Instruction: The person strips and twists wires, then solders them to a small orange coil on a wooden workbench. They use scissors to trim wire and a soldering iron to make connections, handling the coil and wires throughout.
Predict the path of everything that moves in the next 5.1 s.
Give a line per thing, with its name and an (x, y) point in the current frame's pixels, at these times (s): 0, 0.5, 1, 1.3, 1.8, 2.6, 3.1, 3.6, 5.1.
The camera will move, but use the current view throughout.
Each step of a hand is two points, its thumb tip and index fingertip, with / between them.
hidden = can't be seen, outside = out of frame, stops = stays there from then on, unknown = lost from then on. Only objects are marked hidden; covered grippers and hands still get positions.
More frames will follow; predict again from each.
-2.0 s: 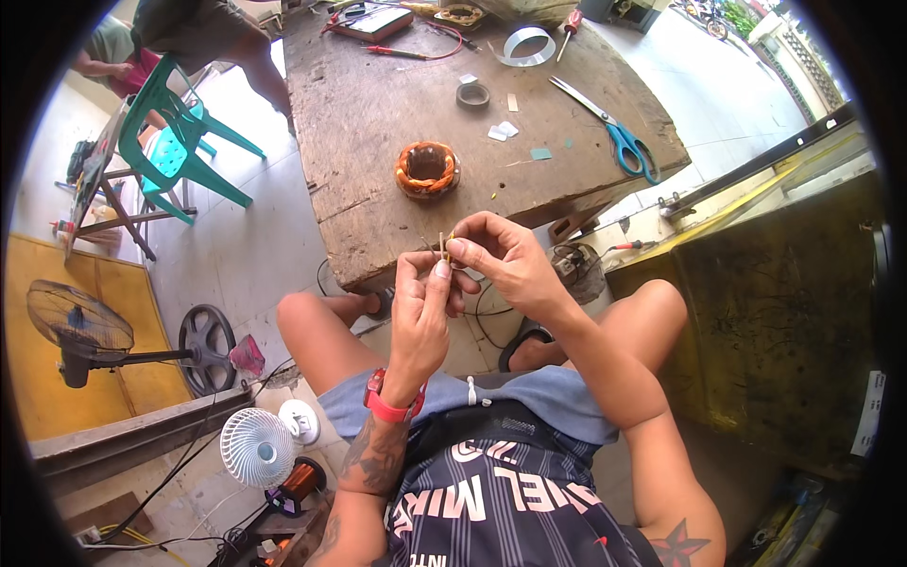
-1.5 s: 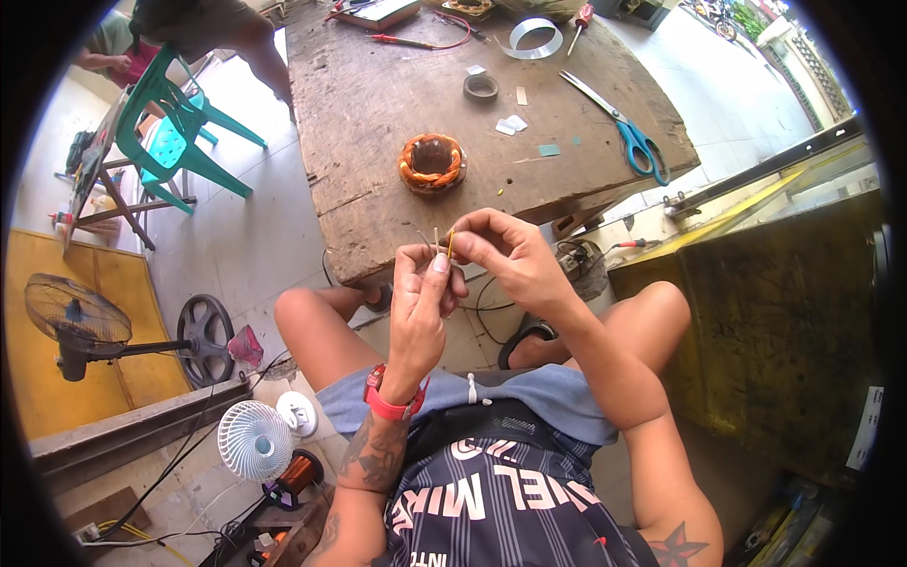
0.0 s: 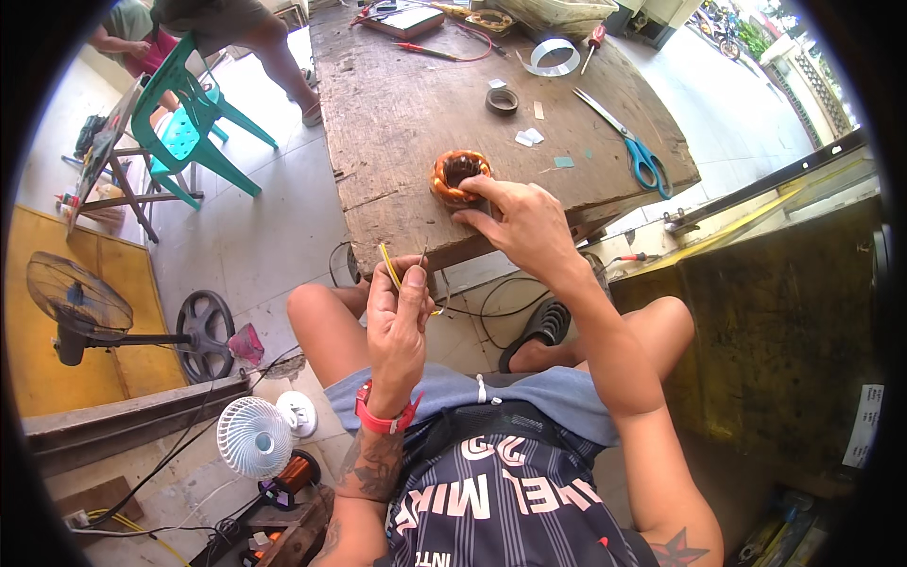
bunch of yellow and white lead wires: (394, 274) (482, 225) (472, 227) (472, 227) (483, 225) stops
left hand: (415, 272)/(419, 258) (481, 232)/(487, 215) (482, 235)/(482, 224) (482, 236)/(481, 225) (492, 231)/(489, 218) stops
right hand: (455, 217)/(462, 181) (519, 262)/(519, 247) (530, 221)/(531, 207) (533, 223)/(534, 210) (513, 243)/(520, 230) (521, 223)/(526, 211) (515, 239)/(518, 225) (522, 236)/(524, 225) (507, 243)/(515, 222)

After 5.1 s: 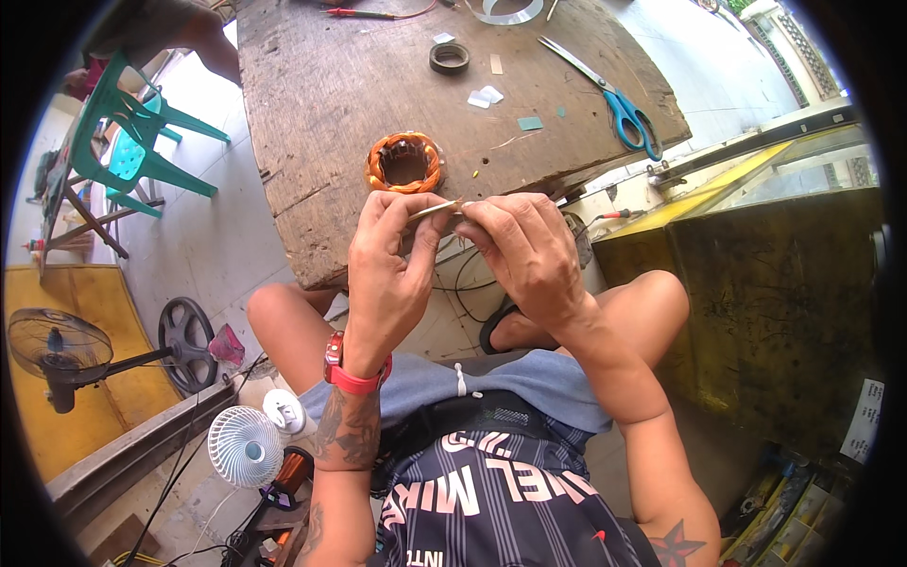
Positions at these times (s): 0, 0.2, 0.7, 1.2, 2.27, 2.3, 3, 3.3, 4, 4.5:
bunch of yellow and white lead wires: (432, 210) (434, 212) (431, 213) (428, 212) (429, 214) (429, 215) (416, 206) (434, 227) (423, 241) (401, 222)
left hand: (438, 218)/(439, 204) (438, 218)/(441, 205) (435, 220)/(436, 206) (435, 220)/(436, 206) (437, 220)/(436, 208) (437, 223)/(436, 210) (418, 213)/(422, 196) (404, 236)/(421, 223) (419, 244)/(436, 245) (417, 235)/(420, 223)
right hand: (465, 230)/(471, 206) (461, 213)/(457, 226) (458, 234)/(446, 233) (459, 219)/(461, 226) (470, 215)/(472, 213) (465, 225)/(480, 205) (461, 214)/(463, 203) (466, 199)/(454, 186) (460, 251)/(465, 229) (414, 220)/(434, 138)

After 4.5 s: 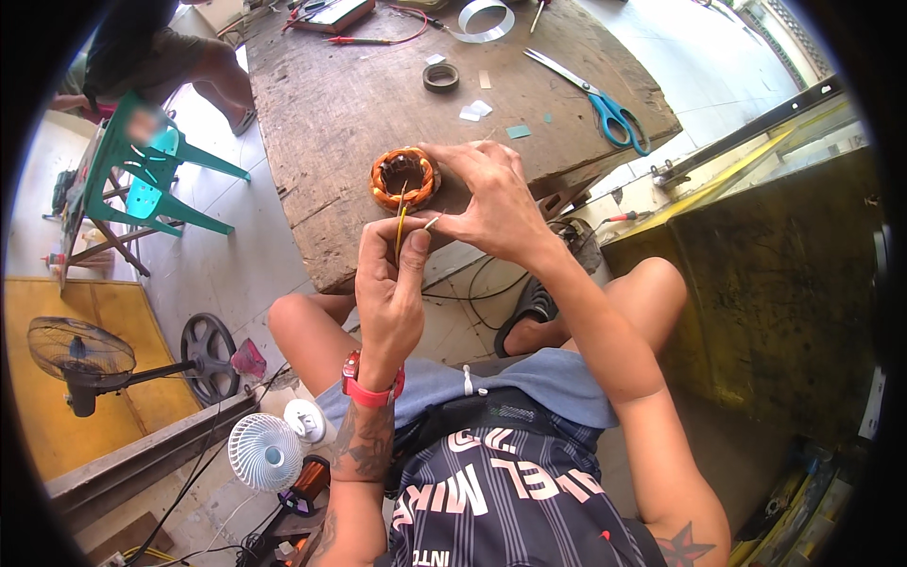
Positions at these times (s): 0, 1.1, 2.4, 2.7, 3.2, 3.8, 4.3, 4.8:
bunch of yellow and white lead wires: (404, 228) (427, 215) stops
left hand: (419, 239)/(421, 229) (432, 225)/(435, 207) stops
right hand: (418, 228)/(431, 152) (482, 207)/(479, 189) (452, 236)/(453, 229) (463, 223)/(462, 212) (471, 205)/(472, 191) (459, 229)/(452, 215) (471, 236)/(458, 220) (457, 205)/(446, 226)

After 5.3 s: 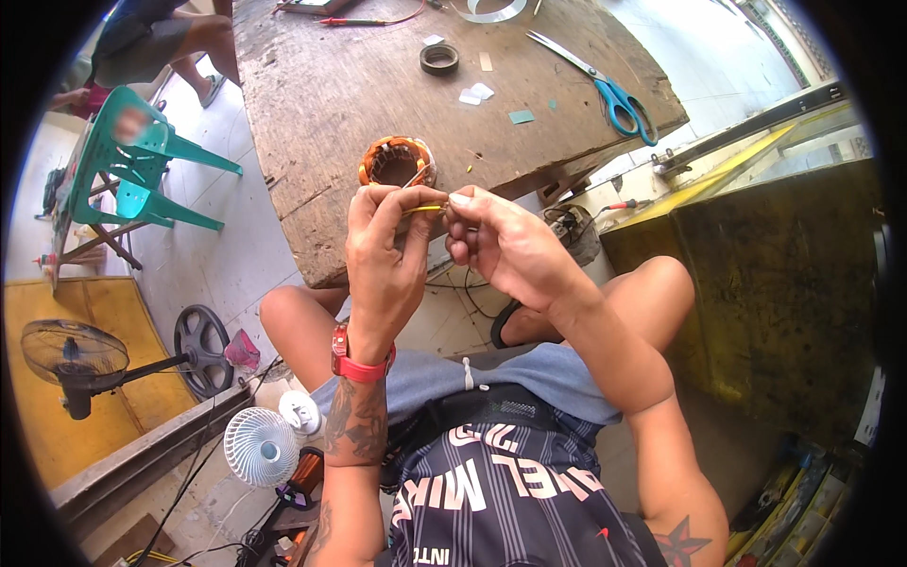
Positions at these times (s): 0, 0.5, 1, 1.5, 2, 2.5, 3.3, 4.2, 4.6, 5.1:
bunch of yellow and white lead wires: (422, 208) (422, 209) (420, 209) (420, 208) (420, 208) (420, 206) (424, 218) (416, 175) stops
left hand: (427, 213)/(433, 196) (426, 209)/(431, 197) (428, 207)/(434, 195) (427, 208)/(432, 195) (424, 208)/(431, 194) (430, 209)/(432, 196) (414, 230)/(417, 223) (436, 202)/(443, 185) (438, 209)/(447, 195) (442, 201)/(443, 188)
right hand: (457, 212)/(463, 198) (457, 211)/(460, 189) (462, 201)/(459, 205) (466, 197)/(460, 205) (467, 205)/(471, 203) (469, 203)/(473, 186) (442, 231)/(446, 198) (467, 222)/(469, 205) (487, 189)/(487, 175) (474, 208)/(473, 198)

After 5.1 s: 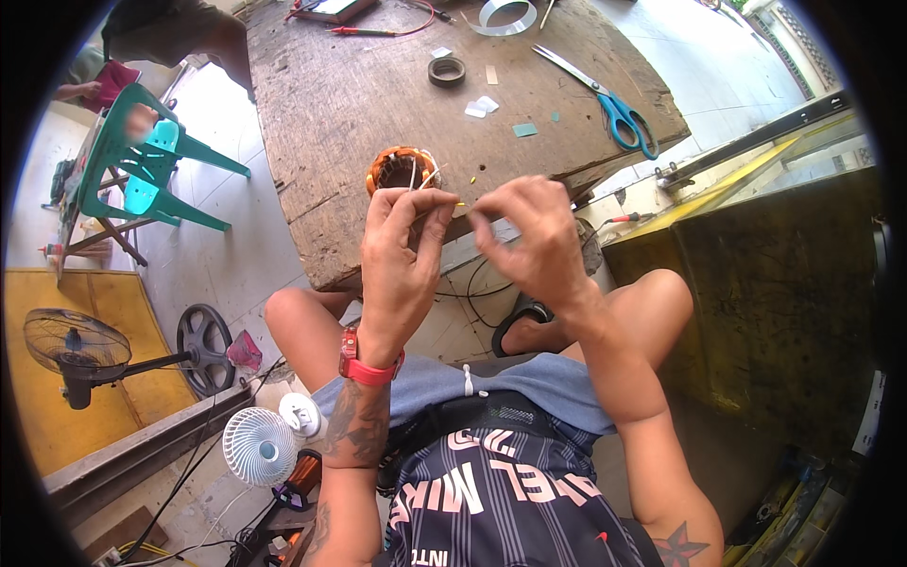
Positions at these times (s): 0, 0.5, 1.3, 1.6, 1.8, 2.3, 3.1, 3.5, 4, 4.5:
bunch of yellow and white lead wires: (427, 184) (426, 184) (424, 184) (424, 184) (424, 184) (424, 183) (423, 183) (423, 182) (423, 181) (429, 217)
left hand: (446, 211)/(447, 199) (447, 207)/(446, 195) (448, 208)/(447, 196) (448, 209)/(447, 197) (448, 209)/(447, 197) (445, 205)/(446, 196) (445, 207)/(446, 197) (444, 210)/(446, 198) (442, 208)/(444, 200) (419, 222)/(395, 188)
right hand: (476, 218)/(476, 208) (472, 211)/(477, 195) (476, 211)/(481, 202) (476, 213)/(484, 200) (475, 215)/(481, 206) (477, 214)/(470, 197) (464, 206)/(466, 198) (467, 209)/(474, 191) (480, 223)/(467, 198) (458, 208)/(450, 192)

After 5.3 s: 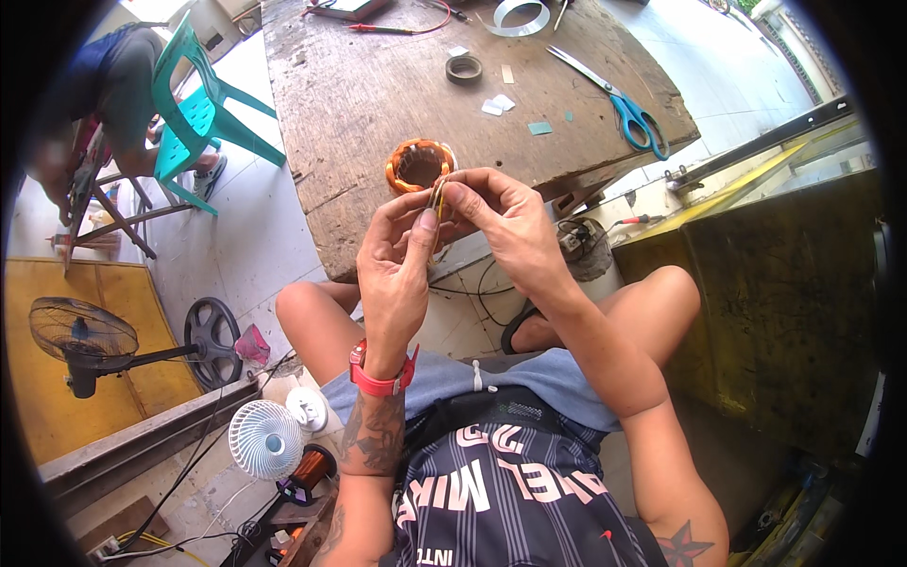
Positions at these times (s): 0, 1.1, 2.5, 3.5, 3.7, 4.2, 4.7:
bunch of yellow and white lead wires: (437, 203) (438, 189) (435, 195) (453, 180) stops
blue-handled scissors: (616, 99) (616, 99) (616, 99) (616, 100) (616, 98) (621, 126) (500, 232)
left hand: (428, 214)/(428, 193) (433, 205)/(432, 192) (435, 207)/(429, 192) (444, 191)/(446, 189) stops
right hand: (450, 186)/(439, 187) (446, 192)/(445, 180) (442, 190)/(438, 184) (596, 114)/(612, 104) (626, 128)/(634, 118) (595, 165)/(600, 142) (484, 292)/(505, 259)

